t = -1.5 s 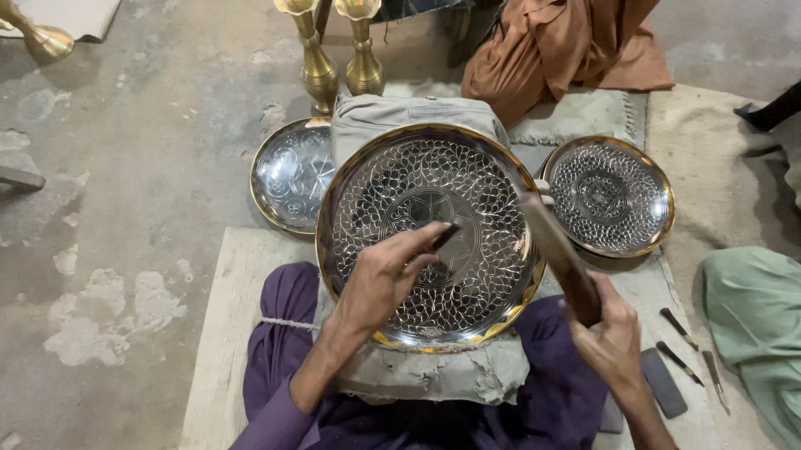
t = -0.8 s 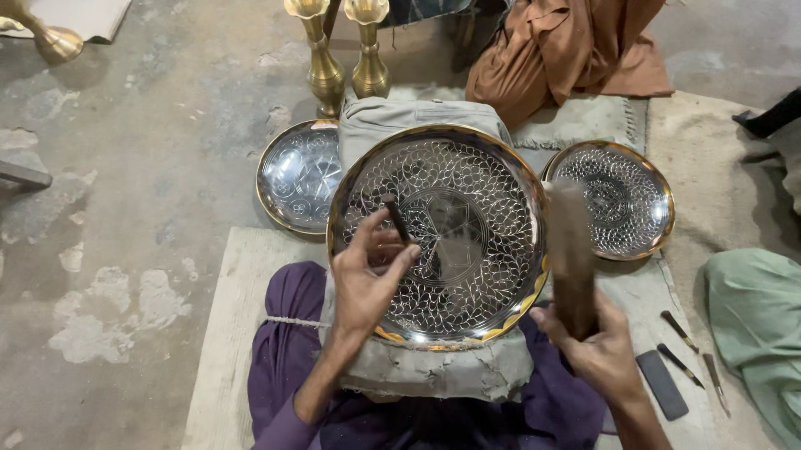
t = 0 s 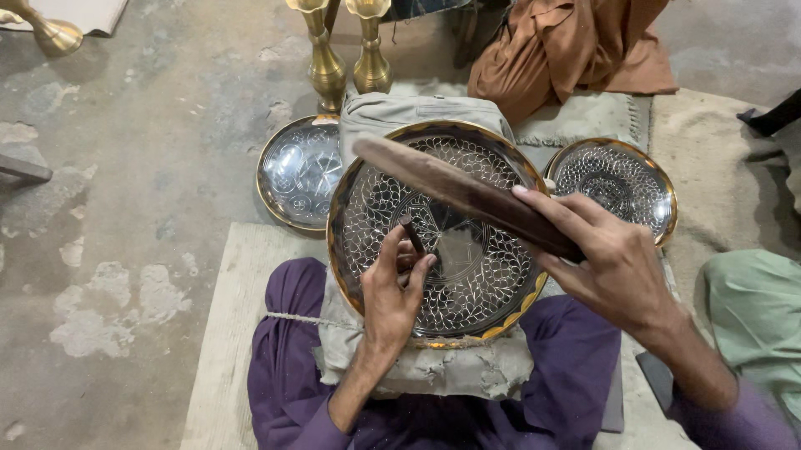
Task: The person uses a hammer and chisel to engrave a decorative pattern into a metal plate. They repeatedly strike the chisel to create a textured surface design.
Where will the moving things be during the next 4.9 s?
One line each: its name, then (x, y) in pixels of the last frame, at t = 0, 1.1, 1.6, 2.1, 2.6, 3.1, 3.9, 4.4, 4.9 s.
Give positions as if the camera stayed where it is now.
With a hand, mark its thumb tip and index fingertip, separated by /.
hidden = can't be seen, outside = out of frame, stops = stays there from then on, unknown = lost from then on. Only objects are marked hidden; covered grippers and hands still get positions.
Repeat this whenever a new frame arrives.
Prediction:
wooden mallet stick: (488, 206) (501, 204) (529, 204) (553, 232) (585, 285) (577, 291) (556, 282) (542, 236) (529, 212)
dark metal engraving chisel: (416, 243) (416, 246) (431, 240) (456, 243) (470, 260) (470, 259) (469, 259) (447, 244) (420, 245)
left hand: (429, 257)/(410, 222) (429, 260)/(411, 231) (436, 259)/(427, 227) (446, 264)/(460, 230) (449, 276)/(481, 247) (454, 278)/(486, 248) (451, 276)/(477, 245) (435, 263)/(447, 221) (431, 264)/(417, 229)
right hand: (527, 251)/(522, 188) (530, 207)/(479, 180) (548, 228)/(519, 178) (590, 276)/(587, 216) (575, 313)/(608, 275) (585, 338)/(605, 286) (586, 320)/(583, 270) (584, 264)/(548, 208) (539, 231)/(499, 186)

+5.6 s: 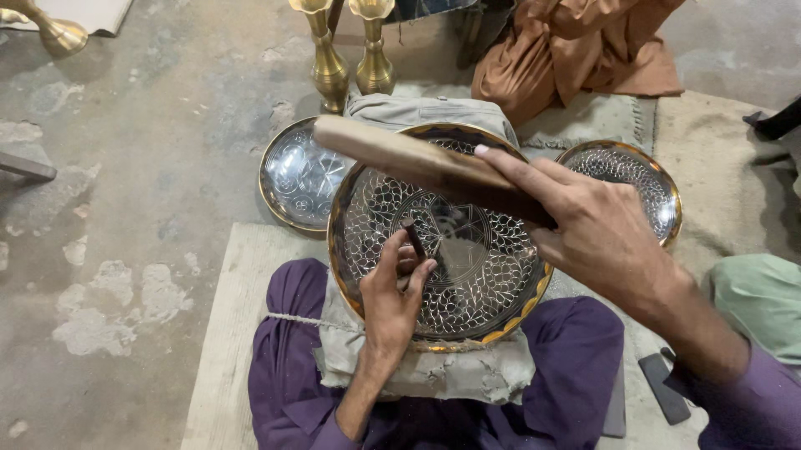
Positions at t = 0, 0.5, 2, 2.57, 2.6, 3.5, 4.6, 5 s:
wooden mallet stick: (457, 177) (544, 183) (551, 164) (517, 154) (529, 184) (518, 175) (528, 169) (546, 190)
dark metal engraving chisel: (417, 245) (376, 247) (447, 220) (441, 216) (442, 216) (438, 219) (452, 220) (458, 219)
left hand: (430, 264)/(412, 232) (393, 256)/(378, 231) (444, 239)/(454, 197) (443, 235)/(441, 199) (443, 236)/(440, 199) (445, 233)/(437, 198) (448, 239)/(451, 202) (444, 238)/(460, 205)
right hand: (529, 212)/(486, 148) (547, 235)/(569, 214) (581, 230)/(591, 169) (583, 217)/(553, 163) (580, 221)/(548, 172) (559, 207)/(537, 148) (570, 234)/(565, 165) (588, 240)/(587, 188)

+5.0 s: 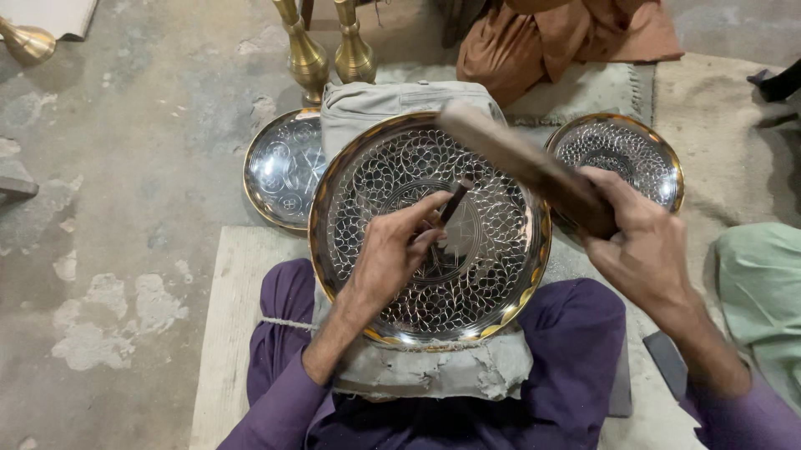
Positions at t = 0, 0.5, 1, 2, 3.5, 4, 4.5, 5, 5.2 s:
wooden mallet stick: (538, 172) (586, 206) (603, 285) (531, 207) (546, 228) (579, 301) (576, 270) (568, 285) (606, 264)
dark metal engraving chisel: (449, 209) (462, 220) (479, 251) (442, 219) (465, 232) (472, 259) (474, 247) (476, 261) (471, 245)
left hand: (436, 229)/(450, 194) (445, 241)/(467, 199) (447, 245)/(490, 241) (436, 233)/(447, 199) (438, 248)/(476, 217) (448, 256)/(482, 251) (447, 250)/(484, 234) (436, 247)/(487, 246) (439, 248)/(478, 229)
right hand: (585, 222)/(581, 168) (576, 255)/(586, 223) (563, 296)/(577, 282) (600, 243)/(569, 190) (580, 282)/(588, 243) (560, 304)/(585, 290) (569, 300)/(586, 282) (561, 304)/(576, 282) (566, 295)/(582, 272)

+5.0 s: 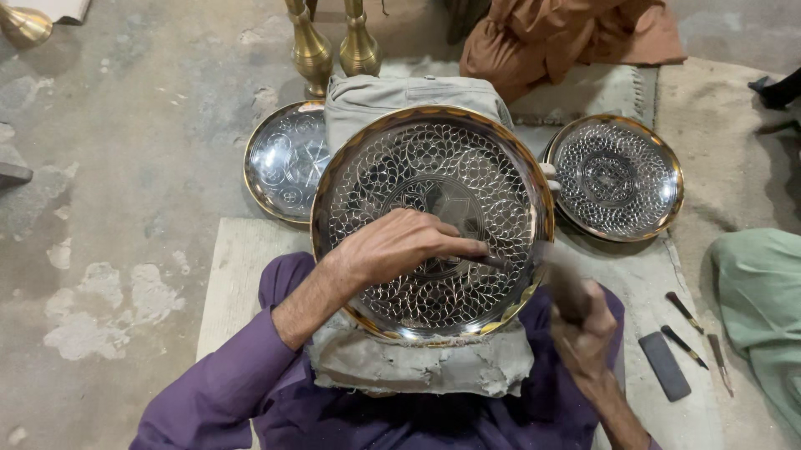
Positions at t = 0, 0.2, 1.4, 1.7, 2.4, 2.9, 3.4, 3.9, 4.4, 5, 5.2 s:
wooden mallet stick: (566, 285) (605, 265) (494, 128) (493, 161) (518, 149) (556, 149) (537, 190) (529, 168) (529, 179) (522, 167) (528, 173)
dark metal engraving chisel: (477, 259) (473, 242) (411, 215) (410, 215) (441, 208) (445, 213) (435, 209) (438, 209) (435, 210) (421, 214) (420, 214)
left hand: (437, 243)/(488, 244) (440, 245)/(480, 227) (421, 230)/(406, 194) (427, 229)/(408, 196) (437, 229)/(441, 190) (438, 233)/(452, 193) (433, 231)/(433, 188) (437, 231)/(440, 192) (434, 232)/(431, 190) (426, 226)/(423, 200) (425, 232)/(419, 199)
right hand: (559, 303)/(575, 282) (564, 295)/(581, 273) (543, 186)/(536, 111) (549, 201)/(519, 127) (601, 198)/(566, 130) (574, 219)/(582, 155) (585, 232)/(573, 179) (585, 214)/(563, 155) (570, 202)/(531, 158) (528, 181)/(509, 132) (540, 184)/(504, 145)

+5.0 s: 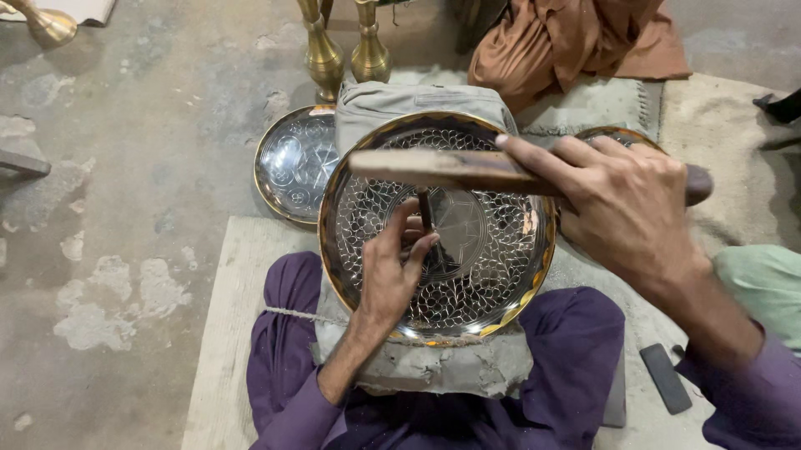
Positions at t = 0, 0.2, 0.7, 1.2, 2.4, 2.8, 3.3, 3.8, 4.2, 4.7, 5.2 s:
wooden mallet stick: (526, 174) (531, 180) (500, 156) (544, 188) (550, 259) (575, 277) (551, 283) (560, 250) (584, 187) (571, 196) (567, 204)
dark metal engraving chisel: (425, 217) (425, 218) (434, 215) (437, 220) (477, 245) (483, 241) (478, 253) (467, 225) (445, 212) (450, 210) (438, 215)
left hand: (430, 230)/(428, 204) (429, 235)/(424, 202) (442, 232)/(432, 200) (442, 233)/(438, 201) (454, 252)/(489, 234) (456, 253)/(491, 231) (465, 247)/(494, 242) (445, 244)/(473, 211) (442, 235)/(444, 193) (444, 234)/(449, 189) (441, 229)/(438, 191)
right hand: (532, 188)/(513, 140) (543, 192)/(509, 152) (553, 201)/(535, 133) (561, 210)/(526, 160) (584, 304)/(590, 266) (575, 313)/(592, 285) (568, 312)/(577, 288) (588, 294)/(596, 254) (594, 241)/(612, 186) (614, 225)/(583, 168) (621, 248)/(597, 186)

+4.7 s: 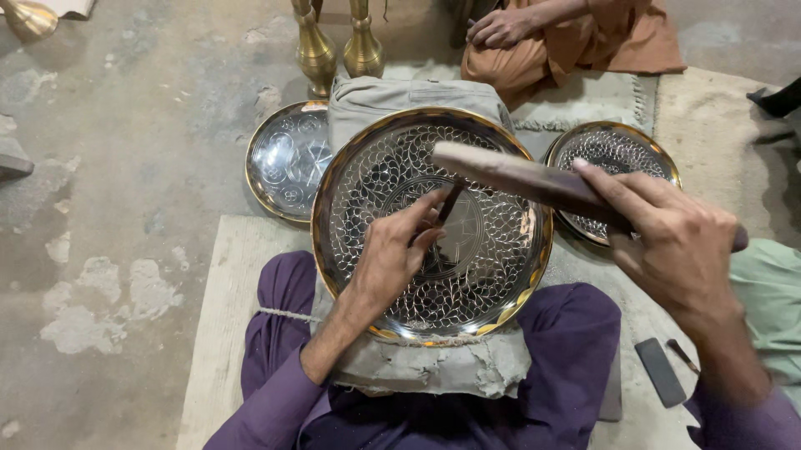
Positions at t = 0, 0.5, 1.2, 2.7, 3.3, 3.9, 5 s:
wooden mallet stick: (569, 193) (565, 200) (593, 220) (555, 163) (529, 185) (498, 169) (542, 193)
dark metal engraving chisel: (447, 207) (435, 213) (457, 231) (435, 215) (439, 220) (411, 227) (395, 229)
left hand: (442, 232)/(446, 186) (438, 227)/(435, 188) (437, 251)/(466, 216) (430, 238)/(433, 201) (431, 242)/(436, 202) (420, 242)/(409, 210) (411, 234)/(407, 211)
right hand: (612, 222)/(581, 164) (619, 244)/(596, 183) (568, 300)/(594, 261) (569, 228)/(571, 164) (592, 228)/(560, 164) (550, 208)/(520, 141) (561, 213)/(518, 160)

